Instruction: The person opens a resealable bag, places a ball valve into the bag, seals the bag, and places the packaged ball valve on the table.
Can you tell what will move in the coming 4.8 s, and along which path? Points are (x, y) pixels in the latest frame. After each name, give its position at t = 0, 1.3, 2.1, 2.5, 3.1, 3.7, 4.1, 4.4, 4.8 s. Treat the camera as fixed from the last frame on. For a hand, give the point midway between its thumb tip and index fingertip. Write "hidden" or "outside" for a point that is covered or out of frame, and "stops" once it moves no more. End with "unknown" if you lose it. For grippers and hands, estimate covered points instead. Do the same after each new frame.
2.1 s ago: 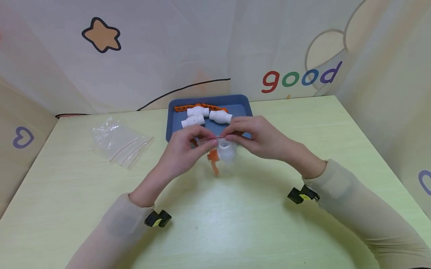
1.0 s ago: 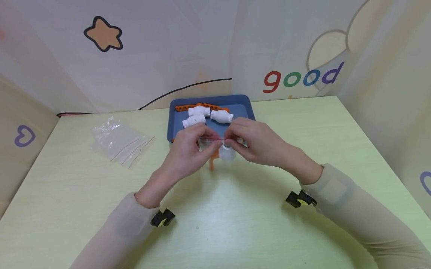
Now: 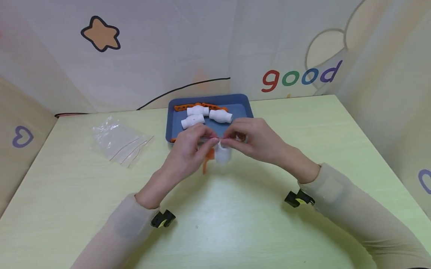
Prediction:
clear zip bag with white and orange ball valve inside: (218, 153) (223, 140) (249, 135) (277, 127) (302, 125) (312, 121) (314, 119) (319, 122) (319, 122)
left hand: (220, 140) (217, 130) (210, 134) (193, 137) (157, 133) (136, 138) (133, 140) (136, 143) (141, 147)
right hand: (226, 142) (225, 141) (250, 134) (276, 126) (299, 126) (310, 122) (310, 120) (301, 118) (285, 128)

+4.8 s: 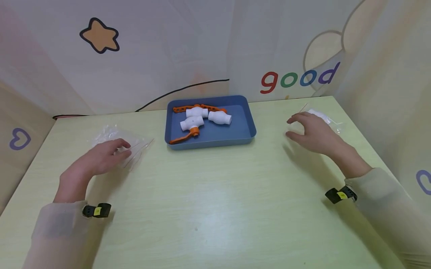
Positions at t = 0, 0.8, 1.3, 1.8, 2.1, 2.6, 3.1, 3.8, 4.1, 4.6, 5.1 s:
clear resealable bag: (121, 145) (123, 148) (123, 148) (127, 148) (132, 149) (154, 152) (179, 155) (205, 160) (210, 161) (215, 160) (213, 158)
left hand: (139, 149) (140, 153) (141, 150) (146, 147) (153, 147) (172, 150) (194, 154) (219, 161) (221, 159) (219, 159) (215, 157)
right hand: (284, 129) (274, 138) (274, 139) (275, 139) (274, 138) (264, 138) (245, 149) (226, 158) (228, 156) (230, 152) (227, 155)

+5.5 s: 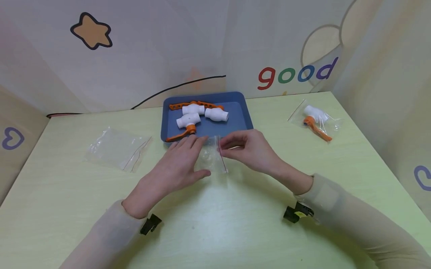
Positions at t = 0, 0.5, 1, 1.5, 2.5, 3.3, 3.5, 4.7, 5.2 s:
left hand: (212, 155) (212, 155) (212, 155) (205, 154) (205, 152) (201, 152) (201, 152) (203, 157) (203, 157)
right hand: (222, 149) (218, 154) (217, 156) (219, 152) (217, 151) (229, 121) (229, 122) (223, 118) (225, 118)

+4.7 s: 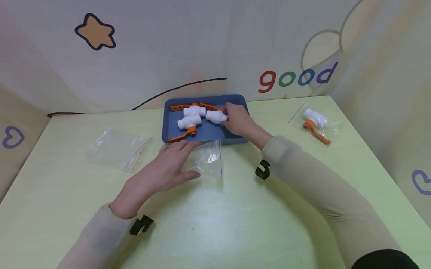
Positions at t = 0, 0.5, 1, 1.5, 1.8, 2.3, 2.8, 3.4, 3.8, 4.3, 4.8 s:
clear resealable bag: (201, 159) (201, 159) (197, 157) (192, 152) (188, 149) (184, 145) (188, 146) (193, 150) (194, 150) (196, 150) (198, 151)
white ball valve with orange handle: (216, 116) (218, 116) (224, 115) (231, 117) (235, 121) (236, 132) (232, 138) (227, 141) (225, 143) (218, 147) (215, 149)
left hand: (204, 158) (204, 158) (200, 156) (195, 150) (191, 148) (187, 144) (193, 145) (196, 148) (197, 149) (200, 150) (203, 151)
right hand: (224, 120) (226, 120) (231, 116) (240, 118) (244, 122) (248, 130) (244, 136) (239, 139) (237, 143) (232, 146) (228, 149)

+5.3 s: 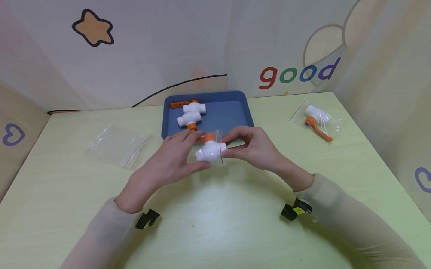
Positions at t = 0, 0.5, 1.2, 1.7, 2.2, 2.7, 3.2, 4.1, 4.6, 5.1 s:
clear resealable bag: (201, 149) (202, 150) (200, 147) (200, 144) (202, 141) (204, 142) (208, 143) (216, 148) (218, 149) (220, 152)
white ball valve with orange handle: (211, 149) (206, 150) (203, 146) (202, 143) (204, 140) (208, 140) (212, 142) (219, 147) (222, 149) (222, 152)
left hand: (210, 149) (211, 149) (206, 147) (205, 144) (206, 140) (203, 131) (206, 135) (212, 137) (214, 141) (210, 137)
right hand: (225, 148) (220, 150) (223, 143) (221, 155) (221, 146) (226, 140) (229, 134) (226, 130) (225, 134) (222, 140)

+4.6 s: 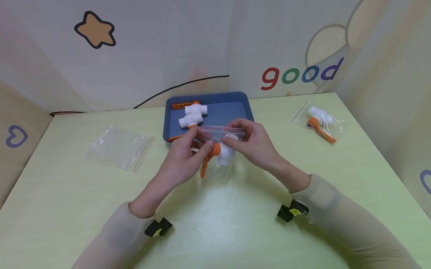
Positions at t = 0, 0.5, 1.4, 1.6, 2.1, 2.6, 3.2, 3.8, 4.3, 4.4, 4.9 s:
white ball valve with orange handle: (224, 150) (224, 153) (220, 155) (220, 155) (221, 153) (222, 154) (221, 155) stops
left hand: (215, 142) (211, 139) (207, 142) (207, 142) (206, 144) (204, 146) (209, 147) (208, 145) (209, 147) (211, 148) (213, 146)
right hand: (226, 135) (224, 142) (228, 143) (228, 143) (230, 142) (230, 144) stops

